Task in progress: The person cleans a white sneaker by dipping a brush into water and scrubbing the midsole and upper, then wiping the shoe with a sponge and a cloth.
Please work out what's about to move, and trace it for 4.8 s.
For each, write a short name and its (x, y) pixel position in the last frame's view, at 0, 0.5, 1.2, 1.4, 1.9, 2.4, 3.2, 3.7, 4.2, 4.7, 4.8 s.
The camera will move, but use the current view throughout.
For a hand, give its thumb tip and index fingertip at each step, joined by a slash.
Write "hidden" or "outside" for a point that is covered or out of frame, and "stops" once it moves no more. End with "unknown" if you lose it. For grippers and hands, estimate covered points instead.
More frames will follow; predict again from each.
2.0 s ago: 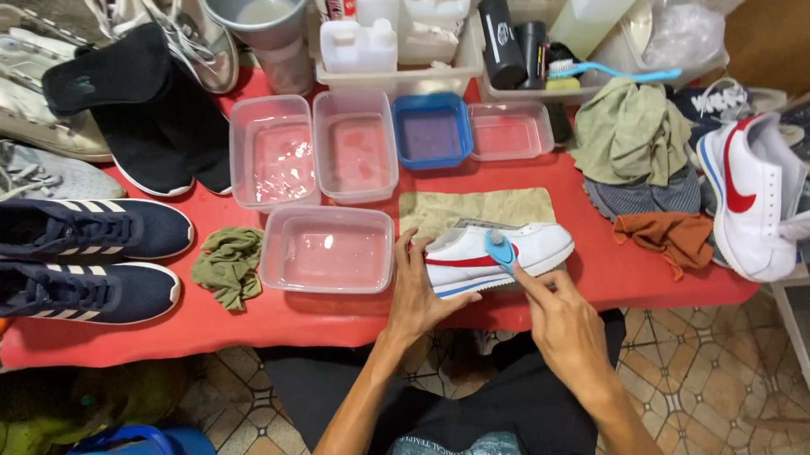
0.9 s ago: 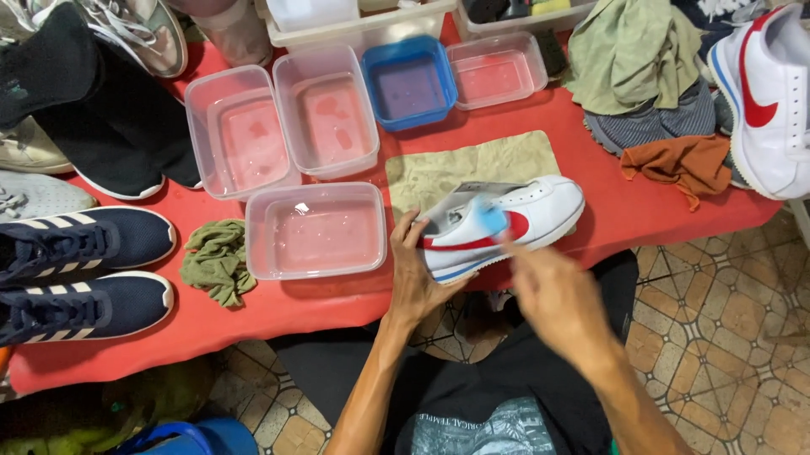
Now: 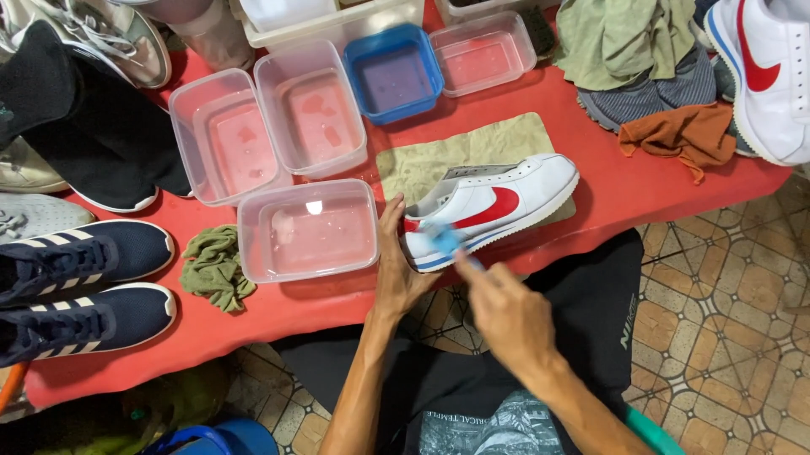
light blue long-handled brush: (471, 263) (467, 269) (477, 270) (508, 237) (531, 252) (533, 248) (538, 255) (547, 239) (509, 283) (540, 261) (535, 273)
left hand: (452, 259)/(401, 204) (448, 259)/(404, 200) (448, 255)/(416, 201) (450, 256)/(416, 202) (447, 263)/(413, 193) (466, 246)/(429, 189) (448, 255)/(424, 195) (439, 259)/(422, 200) stops
right hand: (476, 284)/(459, 248) (475, 288)/(459, 272) (479, 290)/(463, 272) (512, 267)/(498, 243) (525, 258)/(524, 215) (539, 257)/(525, 233) (517, 253)/(513, 224) (520, 256)/(489, 228) (486, 285)/(453, 251) (520, 261)/(498, 226) (516, 273)/(491, 229)

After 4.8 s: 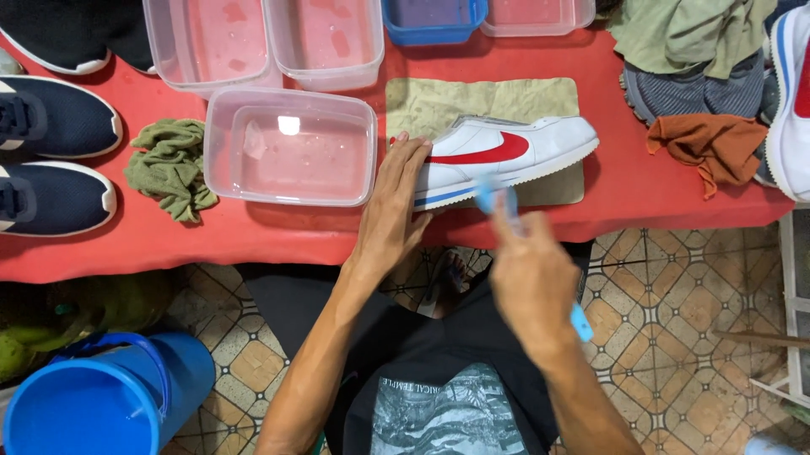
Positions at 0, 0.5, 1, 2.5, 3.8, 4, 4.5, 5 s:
light blue long-handled brush: (529, 253) (520, 212) (294, 2) (386, 6) (506, 242) (507, 240) (522, 233) (523, 232)
left hand: (428, 216)/(431, 145) (429, 218)/(427, 149) (422, 214)/(419, 150) (432, 218)/(428, 153) (442, 210)/(428, 144) (452, 208)/(430, 141) stops
right hand: (509, 248)/(495, 196) (494, 202)/(482, 168) (269, 10)/(255, 19) (349, 26)/(350, 33) (483, 215)/(498, 203) (481, 206)/(499, 187) (497, 201)/(523, 182) (492, 205)/(518, 184)

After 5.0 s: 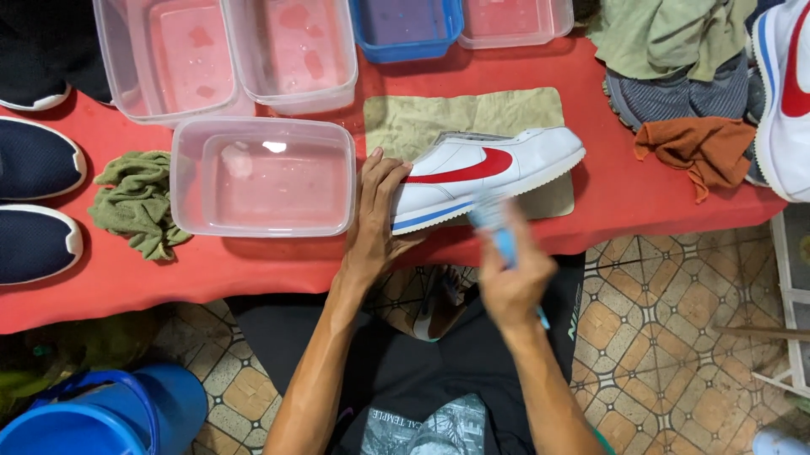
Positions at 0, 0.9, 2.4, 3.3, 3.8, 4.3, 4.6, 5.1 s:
light blue long-handled brush: (511, 255) (580, 226) (599, 227) (608, 212) (604, 205) (621, 182) (650, 164) (642, 169)
left hand: (440, 230)/(412, 165) (440, 232)/(412, 165) (443, 235)/(411, 168) (442, 235)/(411, 168) (440, 232)/(411, 170) (444, 253)/(411, 165) (442, 253)/(409, 167) (442, 234)/(413, 165)
right hand: (478, 228)/(503, 205) (550, 193)/(567, 179) (540, 194)/(561, 176) (568, 177)/(579, 168) (567, 183)/(578, 169) (563, 185)/(574, 159) (578, 166)/(592, 141) (571, 164)/(591, 144)

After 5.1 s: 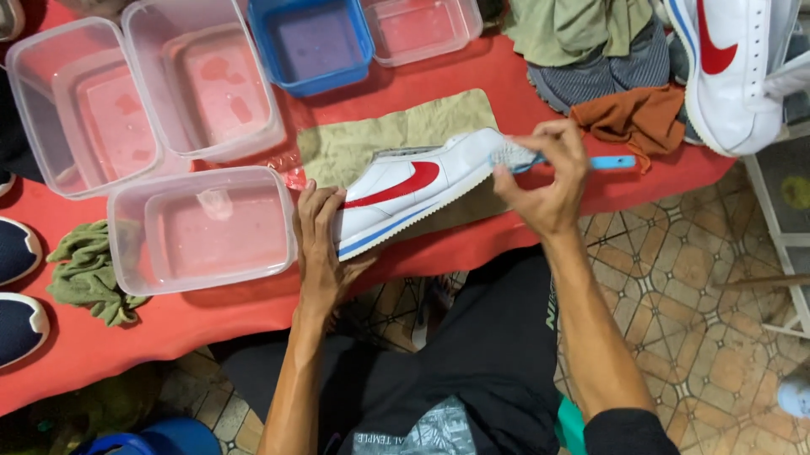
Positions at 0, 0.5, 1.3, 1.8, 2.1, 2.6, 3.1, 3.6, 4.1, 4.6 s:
light blue long-handled brush: (561, 161) (548, 188) (525, 205) (496, 236) (478, 248) (448, 265) (437, 263) (526, 220) (556, 183) (565, 183)
left hand: (389, 251)/(344, 191) (387, 256)/(348, 191) (387, 257)/(348, 192) (386, 255)/(349, 191) (387, 252)/(349, 192) (376, 247)/(341, 196) (376, 251)/(342, 197) (391, 252)/(365, 192) (412, 236)/(412, 167) (417, 228)/(413, 165)
right hand: (494, 166)/(511, 144) (475, 185)/(499, 168) (440, 217)/(451, 193) (412, 222)/(423, 216) (419, 215)/(434, 199) (382, 239)/(397, 226) (362, 264)/(375, 243) (444, 209)/(459, 189) (498, 172)/(508, 156) (506, 168)/(511, 155)

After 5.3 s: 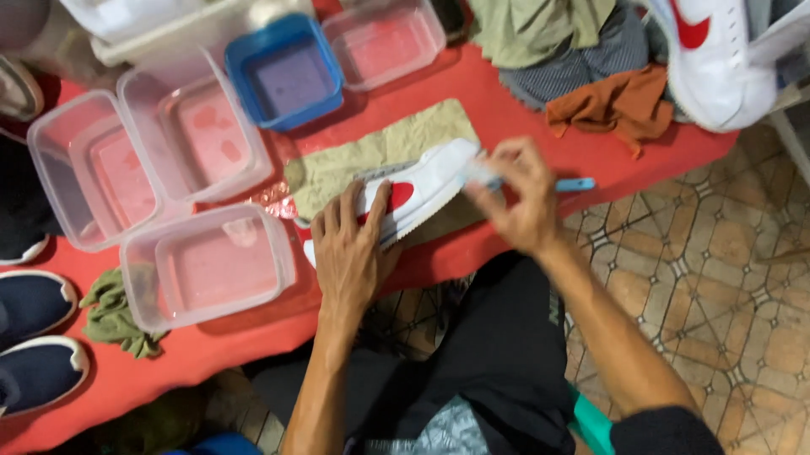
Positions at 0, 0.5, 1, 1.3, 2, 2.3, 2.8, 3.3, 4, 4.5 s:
white sneaker with red swoosh: (396, 201) (398, 202) (397, 200) (397, 198) (395, 201) (396, 201) (396, 204) (398, 203) (379, 209) (389, 204)
light blue long-handled brush: (529, 182) (532, 191) (521, 219) (532, 214) (537, 194) (543, 193) (437, 144) (267, 107) (293, 127) (517, 205)
left hand: (400, 243)/(385, 183) (401, 242)/(385, 183) (403, 239)/(383, 184) (405, 240)/(383, 182) (401, 238)/(383, 185) (400, 240)/(386, 184) (406, 237)/(384, 184) (399, 230)/(392, 215) (408, 245)/(375, 224) (369, 209)/(355, 184)
right hand: (467, 183)/(476, 168) (447, 204)/(457, 184) (443, 207)/(456, 190) (465, 180)/(479, 165) (478, 165)/(489, 151) (473, 169)/(482, 154) (385, 144)/(383, 83) (208, 129)/(198, 111) (219, 144)/(197, 102) (453, 198)/(470, 170)

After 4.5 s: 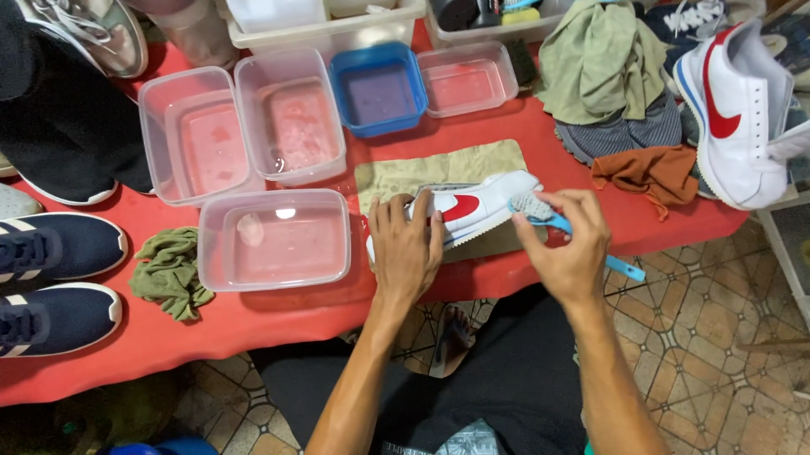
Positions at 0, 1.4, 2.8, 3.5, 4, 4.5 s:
white sneaker with red swoosh: (456, 215) (460, 211) (467, 213) (511, 177) (501, 191) (457, 222)
light blue long-handled brush: (576, 234) (573, 233) (511, 278) (548, 287) (617, 261) (586, 213)
left hand: (437, 216)/(428, 192) (438, 215)/(433, 194) (436, 211)/(439, 189) (477, 203)/(459, 143) (531, 238)/(499, 208) (514, 228)/(489, 231)
right hand: (516, 219)/(536, 197) (523, 210)/(536, 203) (468, 243)/(487, 230) (502, 269)/(536, 232) (562, 266)/(566, 216) (569, 218)/(514, 173)

